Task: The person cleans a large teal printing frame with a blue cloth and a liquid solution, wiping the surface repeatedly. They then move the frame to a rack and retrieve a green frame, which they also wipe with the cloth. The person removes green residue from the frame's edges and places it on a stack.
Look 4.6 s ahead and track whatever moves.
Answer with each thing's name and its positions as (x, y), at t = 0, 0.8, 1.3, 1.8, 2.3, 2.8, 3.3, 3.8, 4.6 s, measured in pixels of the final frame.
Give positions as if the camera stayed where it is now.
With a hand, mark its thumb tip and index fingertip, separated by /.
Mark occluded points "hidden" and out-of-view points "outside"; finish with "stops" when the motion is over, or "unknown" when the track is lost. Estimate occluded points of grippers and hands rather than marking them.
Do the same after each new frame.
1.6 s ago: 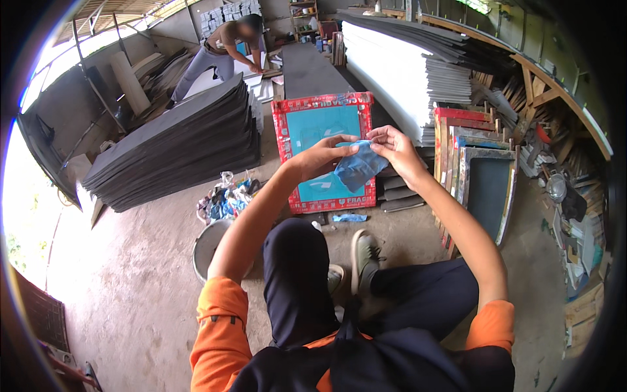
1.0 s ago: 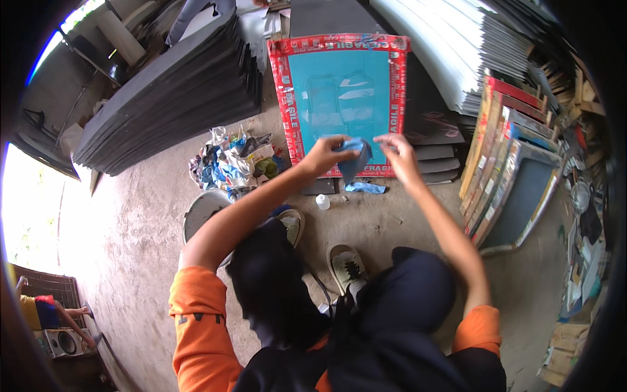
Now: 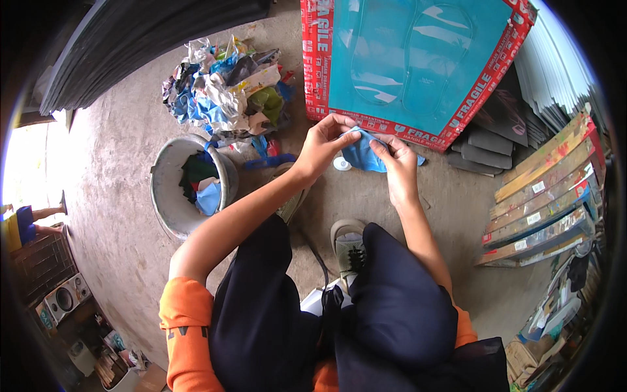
blue cloth: (364, 152) (348, 149) (351, 160) (377, 154) (392, 134) (404, 104) (397, 110) (374, 106) (390, 109)
small white plastic bottle: (342, 164) (343, 163) (332, 178) (341, 169) (336, 172) stops
left hand: (358, 140)/(353, 122) (345, 173)/(341, 150) (348, 176)/(330, 163) (345, 179)/(345, 164) (343, 183)/(345, 166) (324, 146)/(322, 131) (328, 125)/(322, 113) (327, 101)/(315, 92) (333, 84)/(302, 67)
right hand: (373, 141)/(371, 138) (356, 155)/(354, 147) (353, 156)/(349, 154) (386, 143)/(381, 143) (411, 131)/(408, 133) (388, 103)/(392, 99) (393, 106)/(392, 99) (376, 103)/(370, 100) (389, 103)/(384, 102)

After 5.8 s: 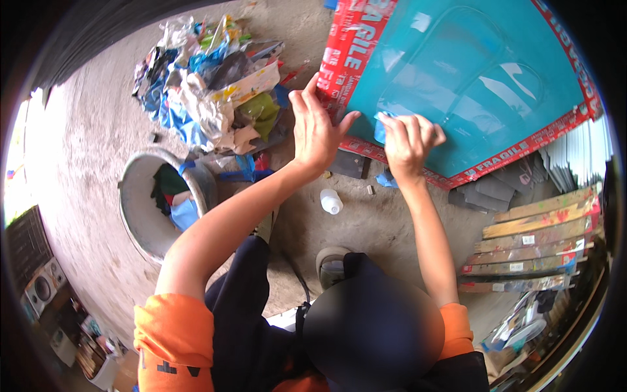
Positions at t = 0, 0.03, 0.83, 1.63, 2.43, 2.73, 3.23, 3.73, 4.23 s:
blue cloth: (385, 127) (392, 131) (415, 143) (424, 139) (378, 108) (381, 116) (398, 145) (410, 135) (397, 148)
right hand: (389, 122)/(383, 121) (396, 126)/(392, 125) (415, 134)/(420, 135) (423, 126)/(428, 126) (383, 101)/(388, 102) (391, 112)/(396, 112) (396, 133)/(398, 133) (410, 129)/(413, 131) (395, 140)/(399, 142)

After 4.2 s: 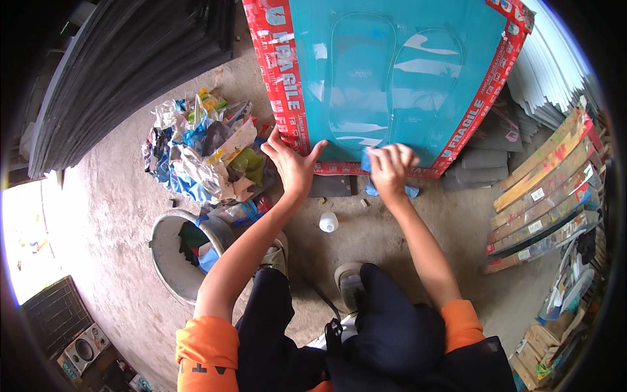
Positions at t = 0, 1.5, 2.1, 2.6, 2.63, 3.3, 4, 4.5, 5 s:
blue cloth: (369, 159) (363, 152) (333, 189) stops
blue cloth: (406, 191) (406, 191) (384, 183) (382, 140) (381, 141) (379, 134) (329, 143) (338, 132) (327, 97)
left hand: (327, 145)/(275, 126) (328, 143)/(277, 124) (328, 141)/(278, 124) (328, 143)/(278, 124) (328, 143)/(278, 125) (322, 144)/(276, 126) (319, 147)/(283, 123) (310, 146)/(277, 123) (312, 145)/(275, 118)
right hand: (368, 152)/(371, 152) (364, 147)/(365, 144) (382, 187)/(384, 181) (374, 138)/(384, 132) (372, 139)/(382, 132) (378, 135)/(374, 133) (346, 145)/(339, 138) (352, 131)/(346, 129) (349, 106)/(340, 100)

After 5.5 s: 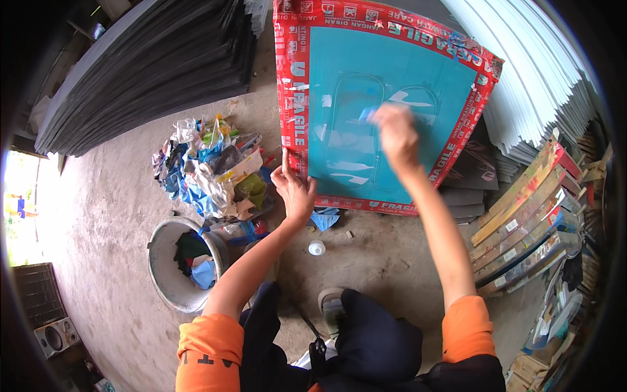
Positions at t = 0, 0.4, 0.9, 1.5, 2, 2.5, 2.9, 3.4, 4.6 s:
teal printing frame with red tape border: (380, 114) (380, 114) (380, 114) (380, 114) (380, 114) (380, 114) (378, 116) (410, 98) (324, 129)
blue cloth: (369, 116) (376, 73) (360, 107) (382, 150) (439, 95) (343, 236) (350, 233) stops
left hand: (309, 180)/(282, 151) (309, 181)/(285, 151) (303, 181)/(283, 151) (305, 181)/(282, 151) (305, 179)/(280, 151) (304, 173)/(281, 148) (295, 133)/(291, 128) (260, 106)/(264, 109) (56, 241)/(110, 187)
right hand: (382, 123)/(374, 118) (382, 87)/(376, 80) (366, 119)/(359, 113) (385, 161)/(384, 158) (435, 110)/(436, 107) (360, 235)/(356, 227) (447, 148)/(446, 144) (512, 143)/(501, 132) (526, 103)/(509, 82)

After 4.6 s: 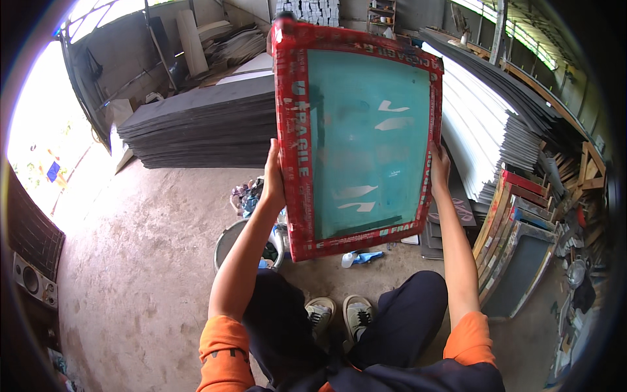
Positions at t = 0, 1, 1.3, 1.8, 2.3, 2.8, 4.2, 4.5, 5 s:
teal printing frame with red tape border: (364, 145) (383, 168) (369, 191) (363, 159) (374, 106) (433, 61) hidden hidden hidden
left hand: (273, 140)/(304, 142) (368, 148)/(384, 156) (327, 163)/(311, 163) (313, 170)/(311, 177) (302, 141)/(292, 129) (338, 89)/(329, 78) (602, 211)/(601, 193) (596, 229)/(595, 208) (577, 242)/(570, 223)
right hand: (431, 138)/(434, 138) (381, 147)/(418, 122) (400, 175)/(422, 142) (417, 149)/(425, 128) (439, 136)/(444, 134) (514, 123)/(517, 127) unknown

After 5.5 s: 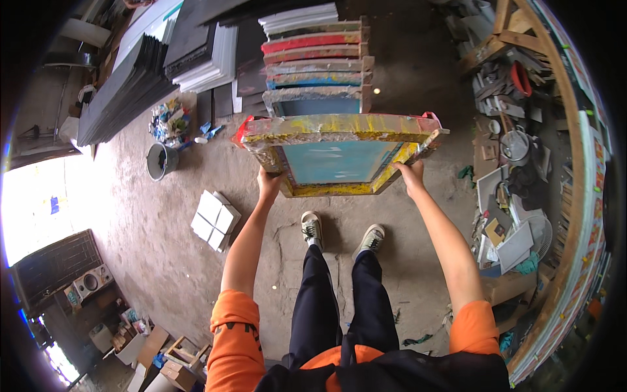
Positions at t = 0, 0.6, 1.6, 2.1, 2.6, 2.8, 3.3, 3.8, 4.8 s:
teal printing frame with red tape border: (338, 157) (327, 145) (323, 141) (323, 141) (323, 141) (323, 141) (323, 141) hidden hidden
left hand: (288, 172)/(279, 161) (293, 157)/(285, 151) (301, 190)/(288, 179) (311, 247)/(309, 239) (352, 195)/(348, 189) (375, 160)/(369, 156) (432, 77)/(424, 74) (391, 34)/(383, 35) outside
right hand: (394, 163)/(399, 157) (371, 151)/(375, 151) (387, 186)/(394, 179) (443, 289)/(443, 288) (453, 208)/(452, 203) (476, 182)/(474, 178) (491, 159)/(490, 163) (473, 34)/(470, 34) outside

